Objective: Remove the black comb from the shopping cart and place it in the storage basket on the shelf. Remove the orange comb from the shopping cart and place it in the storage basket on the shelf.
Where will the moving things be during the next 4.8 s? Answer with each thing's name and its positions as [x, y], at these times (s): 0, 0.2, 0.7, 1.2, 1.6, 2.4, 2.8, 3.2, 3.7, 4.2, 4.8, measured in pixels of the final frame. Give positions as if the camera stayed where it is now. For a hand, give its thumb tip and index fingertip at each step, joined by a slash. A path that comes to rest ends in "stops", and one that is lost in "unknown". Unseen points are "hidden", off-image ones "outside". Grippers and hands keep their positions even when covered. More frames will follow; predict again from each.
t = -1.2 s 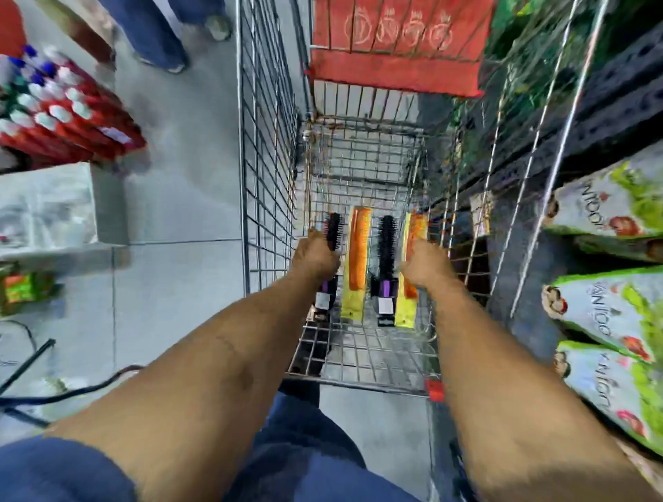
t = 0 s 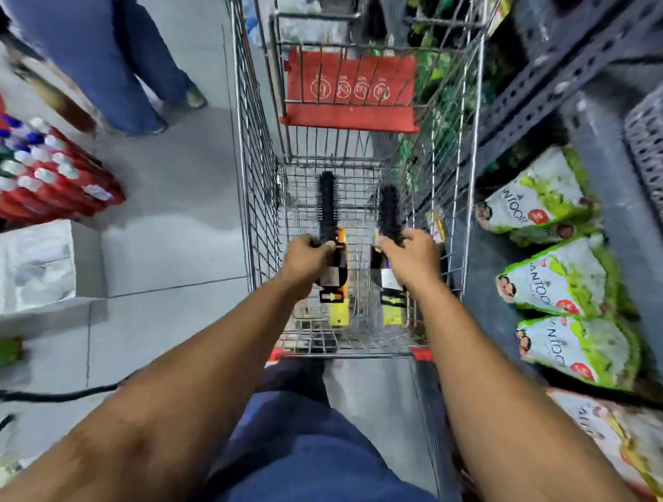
black round hairbrush with purple handle: [328, 236] [350, 239] [634, 306] outside outside outside outside outside outside stops
black round hairbrush with purple handle: [390, 245] [430, 256] outside outside outside outside outside hidden hidden hidden hidden
orange comb on yellow card: [393, 285] [393, 285] [393, 285] [393, 285] [393, 285] [393, 285] [393, 285] [393, 285] [393, 285] [393, 285] [387, 272]
left hand: [336, 245]/[332, 251] [360, 250]/[356, 258] outside outside outside outside outside outside [507, 122]/[488, 35] [333, 185]/[309, 156] [340, 260]/[332, 262]
right hand: [378, 236]/[386, 234] [419, 238]/[431, 237] outside outside outside outside outside outside [662, 224]/outside [391, 212]/[417, 174] [386, 272]/[396, 260]

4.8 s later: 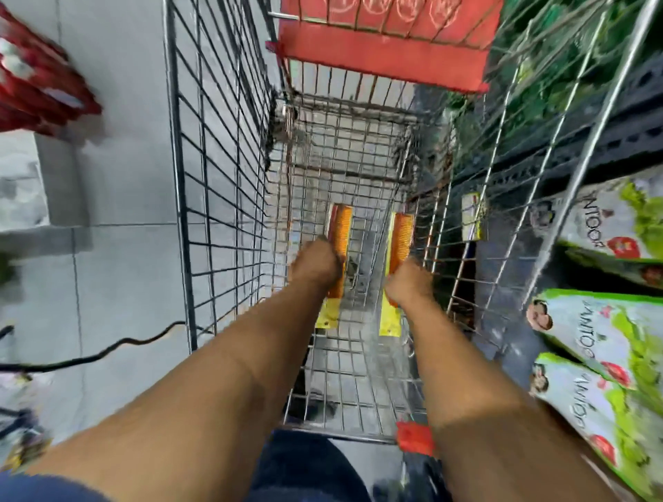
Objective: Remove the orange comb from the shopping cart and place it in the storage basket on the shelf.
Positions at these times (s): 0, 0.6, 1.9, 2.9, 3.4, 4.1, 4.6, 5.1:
orange comb on yellow card: [336, 265] [335, 257] outside hidden outside outside outside outside
orange comb on yellow card: [396, 273] [393, 269] outside hidden outside outside outside outside
left hand: [338, 256]/[328, 255] [340, 261]/[335, 270] outside unknown
right hand: [394, 280]/[410, 263] [397, 274]/[418, 256] outside unknown

